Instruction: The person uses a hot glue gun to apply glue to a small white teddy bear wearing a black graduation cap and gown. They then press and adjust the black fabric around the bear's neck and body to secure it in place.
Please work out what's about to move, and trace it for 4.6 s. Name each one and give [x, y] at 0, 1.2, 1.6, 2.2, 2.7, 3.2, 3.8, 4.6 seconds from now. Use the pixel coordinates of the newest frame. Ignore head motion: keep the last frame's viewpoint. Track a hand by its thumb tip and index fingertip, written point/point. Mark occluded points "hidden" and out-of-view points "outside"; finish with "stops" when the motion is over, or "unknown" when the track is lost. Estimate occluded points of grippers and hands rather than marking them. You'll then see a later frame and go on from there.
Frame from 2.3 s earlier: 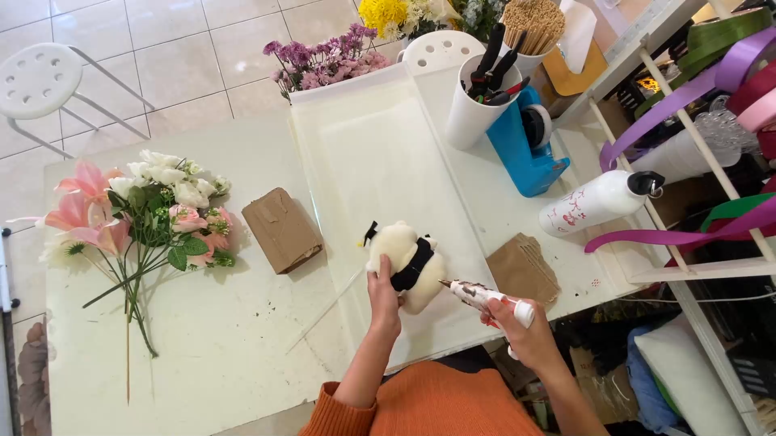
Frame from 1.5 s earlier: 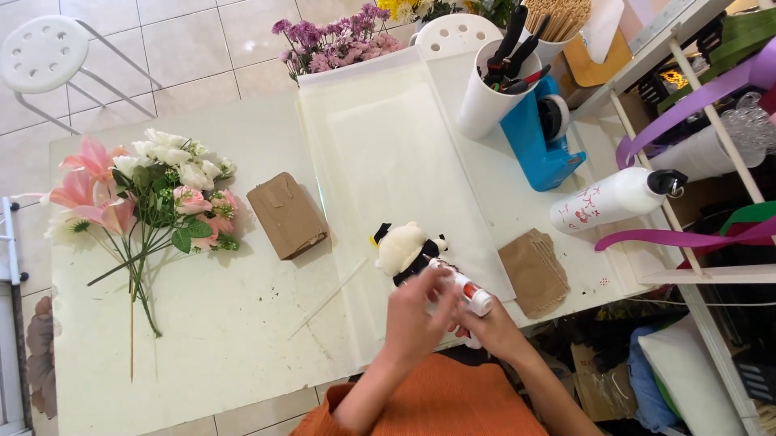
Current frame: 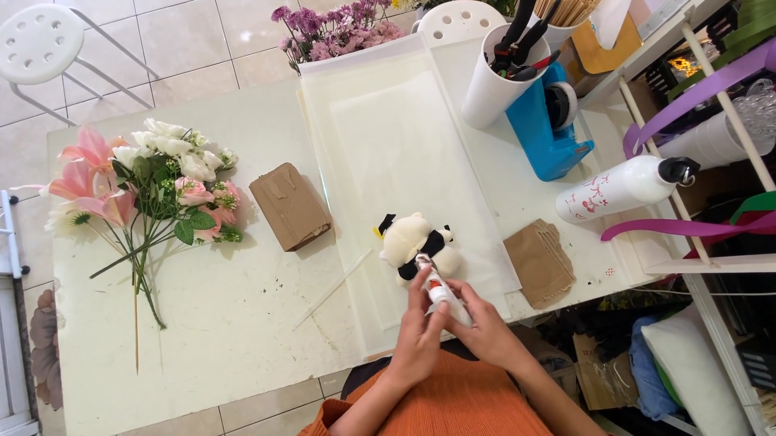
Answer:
white hot glue gun: [439, 292] [407, 290] [409, 289] [405, 294] stops
left hand: [443, 303]/[433, 267] [392, 293]/[396, 266] [398, 293]/[396, 263] [391, 304]/[392, 270] [394, 303]/[398, 273] [394, 300]/[396, 271] [394, 303]/[396, 271] [391, 308]/[394, 275]
right hand: [435, 313]/[436, 282] [407, 308]/[416, 289] [412, 308]/[421, 285] [404, 315]/[420, 299] [404, 316]/[424, 306] [407, 316]/[427, 311] [407, 315]/[432, 313] [406, 317]/[432, 318]

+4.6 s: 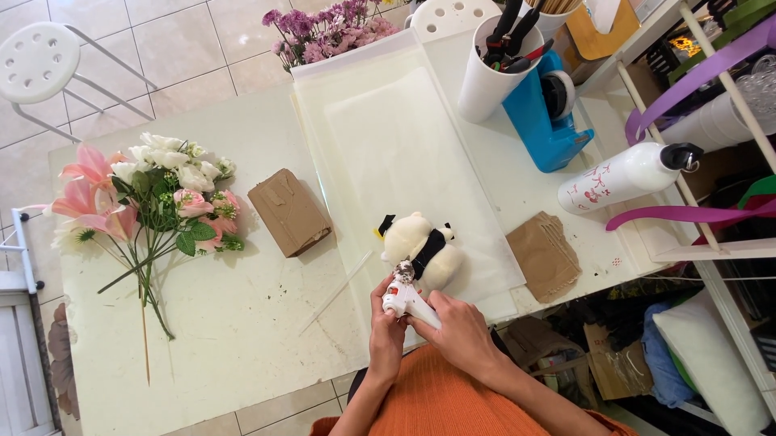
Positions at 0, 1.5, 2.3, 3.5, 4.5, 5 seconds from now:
white hot glue gun: [405, 298] [405, 297] [408, 297] [462, 264] [453, 258] [468, 254]
left hand: [393, 311]/[395, 277] [393, 312]/[397, 278] [397, 313]/[400, 278] [410, 295]/[391, 279] [416, 273]/[409, 265] [419, 274]/[415, 274]
right hand: [409, 319]/[436, 319] [409, 319]/[432, 317] [409, 319]/[442, 321] [451, 260]/[460, 286] [434, 252]/[460, 277] [446, 251]/[473, 274]

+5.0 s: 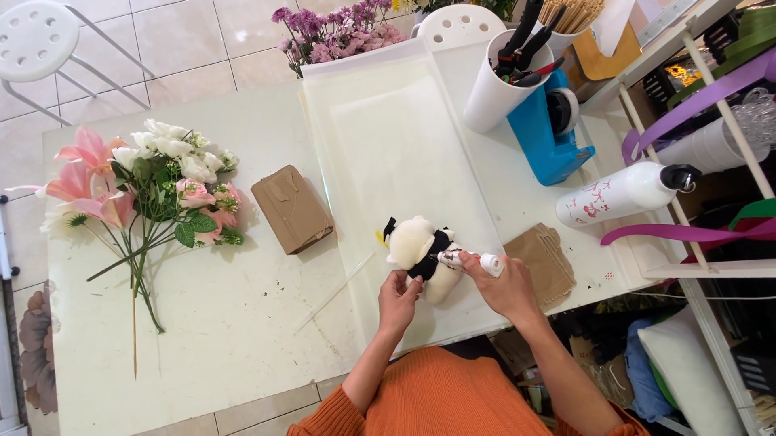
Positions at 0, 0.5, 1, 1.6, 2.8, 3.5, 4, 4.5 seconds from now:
white hot glue gun: [474, 260] [485, 269] [489, 272] [508, 273] [472, 248] [488, 258] [502, 264] [513, 266]
right hand: [453, 255]/[477, 280] [465, 263]/[493, 288] [467, 266]/[496, 294] [486, 269]/[503, 302] [460, 238]/[472, 268] [465, 262]/[470, 263] [487, 286]/[479, 263] [494, 274]/[496, 265]

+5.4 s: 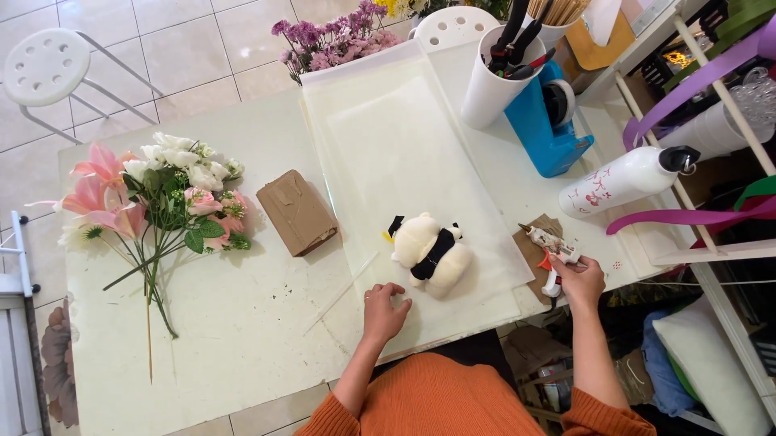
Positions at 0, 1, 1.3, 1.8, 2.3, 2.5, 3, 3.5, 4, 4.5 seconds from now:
white graduation teddy bear: [430, 253] [430, 253] [430, 253] [422, 242] [416, 239] [413, 243] [404, 238] [400, 239] [427, 249] [461, 230]
left hand: [408, 302]/[402, 294] [409, 296]/[400, 287] [413, 297]/[400, 271] [409, 269]/[405, 251] [414, 267]/[407, 261] [412, 268]/[409, 265] [402, 266]/[398, 263] [390, 262]/[387, 250] [392, 271]/[400, 256] [425, 280]/[420, 270]
right hand: [551, 257]/[579, 259] [544, 250]/[558, 259] [466, 279]/[460, 244] [454, 273]/[464, 248] [431, 264]/[441, 252] [433, 257]/[440, 247] [432, 281]/[435, 287] [479, 236]/[484, 244] [460, 260]/[447, 259] [453, 263]/[472, 247]

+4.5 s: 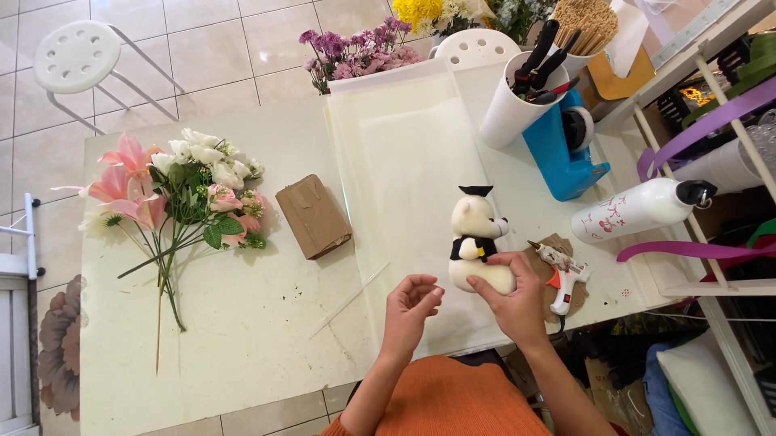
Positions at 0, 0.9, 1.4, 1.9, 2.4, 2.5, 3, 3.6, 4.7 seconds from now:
white graduation teddy bear: [478, 245] [482, 247] [486, 245] [476, 249] [486, 245] [482, 247] [462, 250] [437, 255] [455, 271]
left hand: [441, 292]/[436, 281] [450, 291]/[455, 308] [437, 283]/[443, 284] [454, 290]/[455, 299] [404, 274]/[410, 286] [428, 280]/[417, 277] [445, 281]/[433, 282] [413, 276]/[416, 268] [418, 283]/[414, 263]
right hand: [469, 277]/[488, 262] [461, 283]/[472, 280] [464, 279]/[475, 277] [459, 286]/[465, 286] [468, 278]/[476, 279] [463, 280]/[473, 281] [459, 292]/[465, 299] [501, 256]/[506, 244] [486, 274]/[489, 262]

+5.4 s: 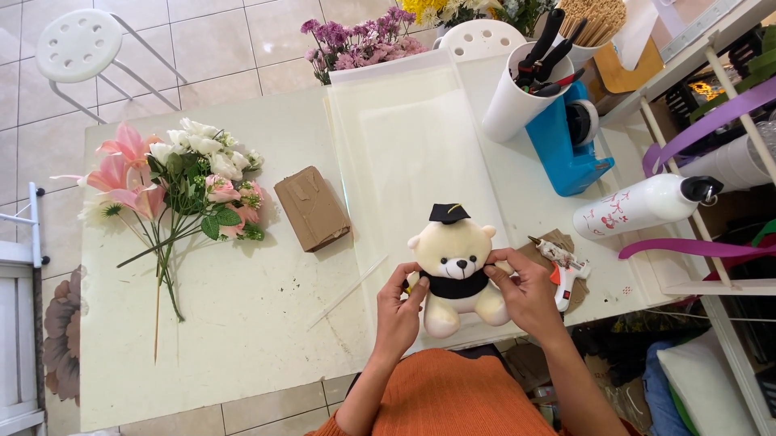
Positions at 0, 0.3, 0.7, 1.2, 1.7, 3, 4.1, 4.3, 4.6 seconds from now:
right hand: [489, 266]/[484, 265] [484, 263]/[477, 256] [480, 269]/[474, 254] [479, 280]/[485, 263] [476, 290]/[490, 277] [477, 259]/[484, 246] [480, 262]/[476, 254] [480, 261]/[474, 243] [486, 259]/[480, 241]

